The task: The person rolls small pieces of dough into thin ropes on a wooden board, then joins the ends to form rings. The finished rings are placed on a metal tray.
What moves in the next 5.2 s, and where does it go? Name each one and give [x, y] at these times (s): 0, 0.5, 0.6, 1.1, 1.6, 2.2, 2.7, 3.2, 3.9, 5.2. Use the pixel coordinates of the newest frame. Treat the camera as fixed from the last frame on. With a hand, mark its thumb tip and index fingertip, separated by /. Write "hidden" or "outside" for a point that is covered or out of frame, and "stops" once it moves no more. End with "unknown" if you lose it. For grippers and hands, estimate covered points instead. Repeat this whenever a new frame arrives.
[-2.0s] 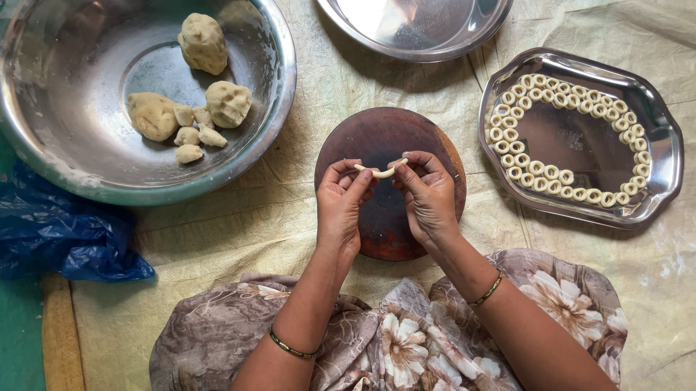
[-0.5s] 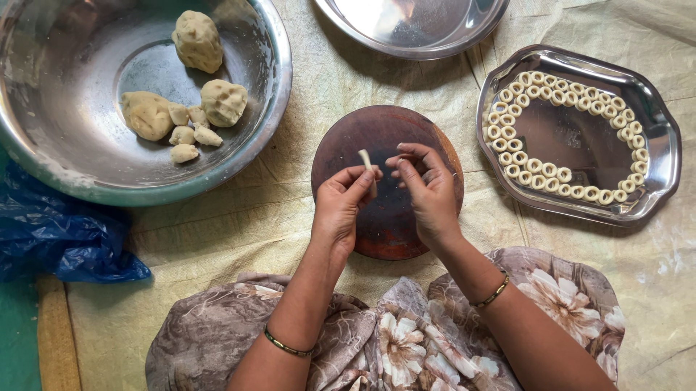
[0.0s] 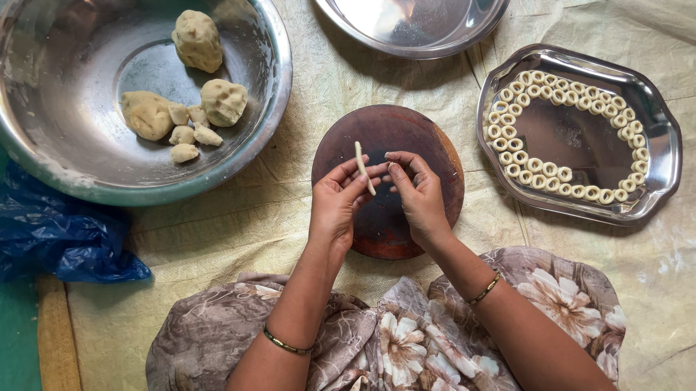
thin dough rope / ring: [363, 168] [375, 181] [375, 181] [377, 191] [379, 200] hidden hidden [377, 216] hidden [376, 196]
left hand: [367, 174]/[367, 159] [364, 188]/[362, 156] [361, 178]/[349, 146] [339, 153]/[335, 138] [339, 155]/[336, 141] [332, 154]/[331, 141] [331, 153]/[331, 141] [332, 156]/[331, 144] [330, 154]/[331, 142] [339, 158]/[340, 148]
right hand: [393, 167]/[387, 159] [416, 147]/[414, 137] [397, 155]/[408, 129] [320, 141]/[319, 101] [351, 225]/[359, 175] [340, 152]/[341, 108] [340, 188]/[352, 143] [347, 248]/[362, 198] [340, 188]/[349, 145] [351, 214]/[357, 168]

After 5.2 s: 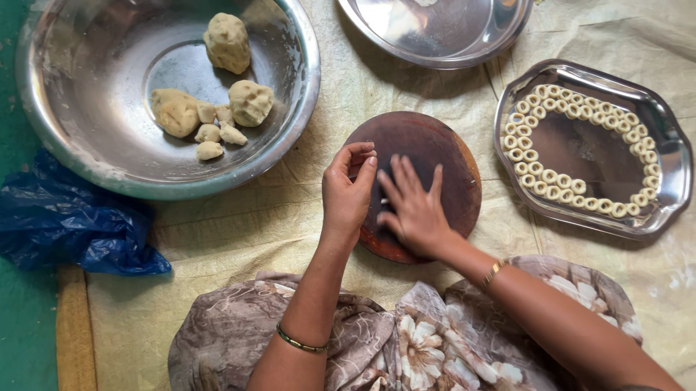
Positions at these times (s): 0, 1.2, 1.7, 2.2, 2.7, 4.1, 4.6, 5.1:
thin dough rope / ring: [402, 199] [431, 216] [437, 204] [448, 188] [445, 206] [441, 203] [432, 215] [430, 223]
left hand: [374, 159]/[374, 150] [408, 222]/[410, 214] [427, 212]/[425, 207] [425, 183]/[430, 174] [431, 187]/[425, 178] [439, 195]/[439, 192] [434, 200]/[433, 193] [437, 215]/[437, 202]
right hand: [376, 216]/[384, 171] [450, 218]/[451, 212] [464, 203]/[467, 193] [482, 201]/[485, 188] [465, 199]/[473, 183] [443, 208]/[449, 184] [438, 214]/[438, 200] [437, 224]/[435, 208]

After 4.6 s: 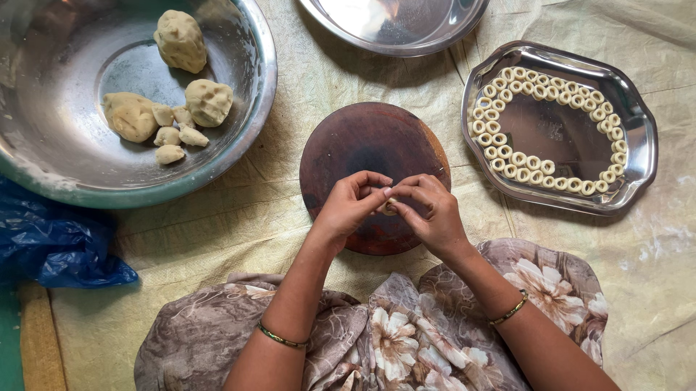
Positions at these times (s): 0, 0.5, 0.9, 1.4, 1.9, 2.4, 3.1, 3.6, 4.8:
thin dough rope / ring: [388, 207] [387, 215] [388, 197] [381, 188] [381, 187] [383, 186] [381, 188] [378, 186] [383, 182]
left hand: [389, 192]/[390, 185] [393, 207]/[394, 194] [381, 187]/[385, 178] [371, 171]/[381, 169] [378, 177]/[380, 169] [383, 182]/[381, 169] [374, 173]/[381, 176] [374, 179]/[373, 170] [380, 181]/[378, 171]
right hand: [394, 206]/[392, 192] [393, 216]/[390, 200] [412, 190]/[406, 176] [412, 189]/[406, 178] [409, 190]/[404, 180] [407, 190]/[401, 180] stops

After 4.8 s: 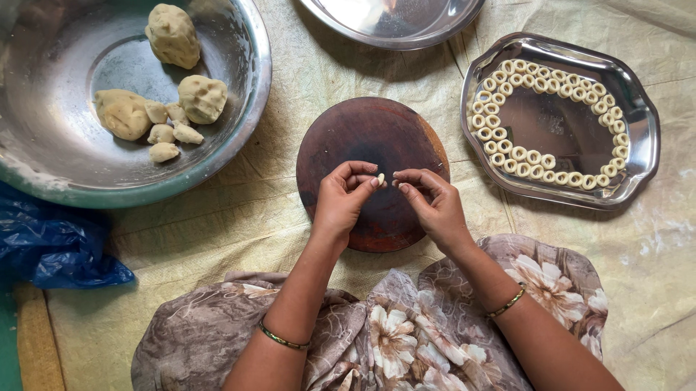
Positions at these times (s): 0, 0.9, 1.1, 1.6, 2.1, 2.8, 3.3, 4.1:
thin dough rope / ring: [381, 179] [396, 180] [390, 188] [393, 197] [393, 194] [394, 196] [394, 197] [582, 176]
left hand: [378, 178]/[376, 168] [383, 181]/[381, 171] [385, 188]/[383, 185] [392, 187]/[394, 193] [385, 183]/[391, 189] [387, 185]/[393, 192] [386, 184]/[394, 195] [371, 181]/[375, 178]
right hand: [402, 188]/[396, 179] [407, 183]/[403, 176] [400, 189]/[396, 182] [398, 189]/[393, 187] [408, 182]/[404, 162] [407, 184]/[404, 171] [400, 194]/[398, 185] [591, 173]/[596, 171]

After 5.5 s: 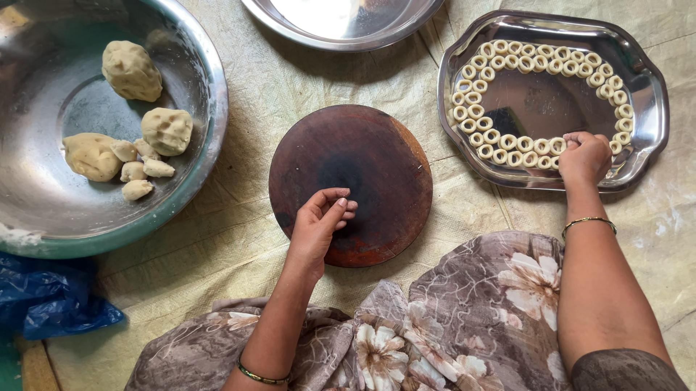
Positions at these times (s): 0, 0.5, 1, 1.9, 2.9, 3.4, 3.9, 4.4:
thin dough rope / ring: [557, 146] [538, 152] stops
round wooden board: [350, 186] [350, 186] [350, 186] [367, 186] [325, 197] [320, 206] stops
left hand: [343, 199]/[349, 193] [342, 202]/[344, 194] [317, 204]/[322, 201] [326, 238]/[304, 227] [285, 247]/[292, 249] [266, 255]/[271, 259] [115, 233]/[131, 232] [82, 228]/[92, 223]
right hand: [570, 142]/[566, 140] [585, 150]/[580, 137] [548, 137]/[544, 140] [415, 207]/[423, 201] [357, 237]/[388, 213] [316, 255]/[316, 245] [300, 255]/[297, 250] [149, 155]/[129, 127]

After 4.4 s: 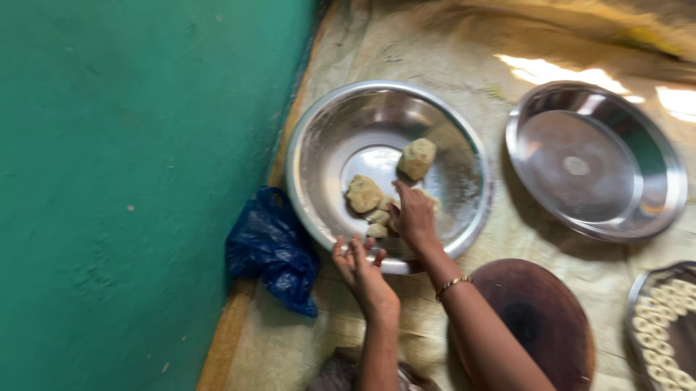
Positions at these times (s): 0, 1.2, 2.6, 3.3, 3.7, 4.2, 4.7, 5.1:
small dough piece: [387, 203] [387, 203] [509, 376] [514, 301] [511, 343] outside [506, 355] [512, 297]
round wooden board: [522, 331] [522, 331] [522, 331] [522, 331] [517, 374] [500, 362] [502, 332] [507, 336]
left hand: [354, 241]/[343, 235] [419, 247]/[423, 247] [485, 289]/[484, 286] [496, 293]/[490, 283] [474, 312]/[458, 299] [455, 301]/[447, 298] [443, 278]/[436, 272] [446, 278]/[442, 273]
right hand: [388, 205]/[394, 181] [541, 289]/[571, 277] [467, 386]/[508, 353] [508, 253]/[540, 227] [498, 302]/[527, 272] outside/[493, 375] [470, 348]/[497, 316] [500, 248]/[533, 223]

